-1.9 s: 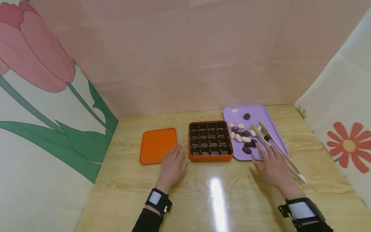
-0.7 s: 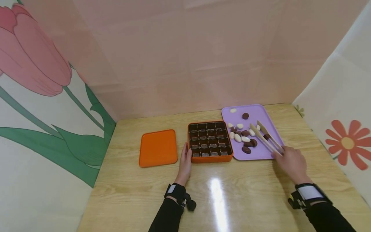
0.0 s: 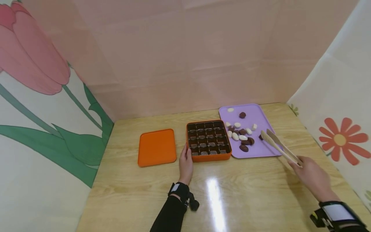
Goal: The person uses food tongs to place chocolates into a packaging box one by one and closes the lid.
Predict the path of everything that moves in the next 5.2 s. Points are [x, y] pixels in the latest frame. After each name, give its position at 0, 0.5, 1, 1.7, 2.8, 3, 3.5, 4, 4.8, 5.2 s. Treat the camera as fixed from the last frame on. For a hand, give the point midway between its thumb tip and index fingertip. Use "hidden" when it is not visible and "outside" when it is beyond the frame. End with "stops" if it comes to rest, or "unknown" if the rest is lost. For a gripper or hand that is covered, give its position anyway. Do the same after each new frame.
cream food tongs: [294, 160] [293, 161] [259, 145] [221, 139] [264, 149] [280, 156] [287, 166] [286, 164] [275, 151] [250, 140]
small dark chocolate: [261, 137] [259, 135] [227, 123] [192, 126] stops
rounded dark chocolate: [251, 140] [251, 140] [251, 140] [251, 140] [251, 140] [251, 140] [251, 140] [251, 139] [241, 130] [218, 124]
right hand: [301, 160] [299, 160] [267, 143] [229, 142] [269, 148] [284, 154] [291, 164] [291, 163] [281, 151] [257, 143]

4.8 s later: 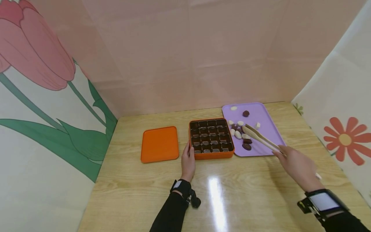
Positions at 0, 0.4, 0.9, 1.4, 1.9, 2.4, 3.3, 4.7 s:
cream food tongs: [279, 150] [253, 139] [232, 136] [230, 135] [231, 135] [244, 140] [282, 159] [285, 160]
rounded dark chocolate: [244, 128] [221, 122] [204, 123] [202, 124] stops
right hand: [285, 150] [260, 142] [241, 139] [239, 138] [239, 137] [252, 145] [288, 159] [290, 158]

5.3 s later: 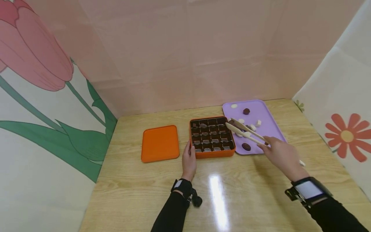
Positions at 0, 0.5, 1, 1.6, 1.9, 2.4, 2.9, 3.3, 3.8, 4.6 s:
cream food tongs: [264, 142] [243, 135] [241, 136] [246, 137] [261, 143] [284, 163] [281, 166] [281, 162] [267, 144] [246, 135]
rectangular dark chocolate: [231, 122] [214, 120] [212, 122] stops
oval dark chocolate: [246, 147] [246, 147] [246, 147] [246, 147] [246, 147] [246, 147] [246, 144] [246, 138] [235, 122] [219, 119]
right hand: [270, 143] [251, 140] [249, 138] [253, 140] [267, 143] [287, 162] [286, 163] [286, 161] [272, 144] [252, 135]

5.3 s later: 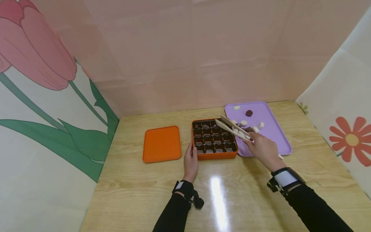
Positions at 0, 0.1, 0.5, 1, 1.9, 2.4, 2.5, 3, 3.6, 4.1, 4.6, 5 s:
cream food tongs: [249, 137] [249, 137] [250, 137] [257, 139] [282, 157] [281, 160] [283, 161] [288, 163] [266, 147] [236, 141] [228, 141] [228, 141]
oval white chocolate: [250, 136] [250, 136] [250, 136] [250, 136] [250, 136] [250, 136] [250, 136] [249, 139] [229, 128] [202, 129] [196, 132] [198, 135]
right hand: [255, 137] [255, 138] [256, 137] [264, 138] [287, 157] [286, 159] [286, 159] [292, 162] [271, 147] [243, 142] [234, 143] [234, 142]

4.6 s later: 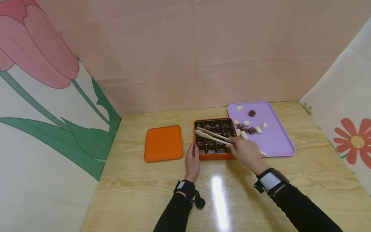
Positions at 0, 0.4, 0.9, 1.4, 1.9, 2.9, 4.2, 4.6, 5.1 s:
cream food tongs: [231, 142] [231, 142] [244, 142] [281, 147] [293, 153] [291, 153] [241, 143] [240, 143] [254, 141]
oval white chocolate: [259, 130] [259, 130] [259, 130] [259, 130] [259, 130] [255, 128] [208, 130] [208, 132] [209, 135]
right hand: [237, 143] [237, 143] [250, 143] [287, 147] [300, 153] [297, 152] [247, 143] [246, 143] [260, 140]

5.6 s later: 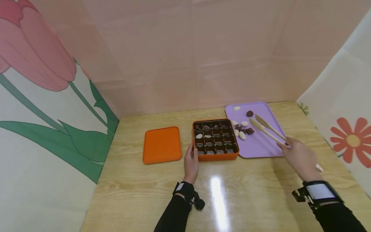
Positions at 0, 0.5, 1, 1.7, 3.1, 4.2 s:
cream food tongs: [285, 142] [290, 146] [291, 148] [270, 145] [247, 147] [275, 157]
square white chocolate: [263, 125] [263, 125] [262, 125] [238, 123] [216, 132] [217, 134]
right hand: [289, 142] [296, 146] [296, 147] [276, 144] [254, 147] [279, 156]

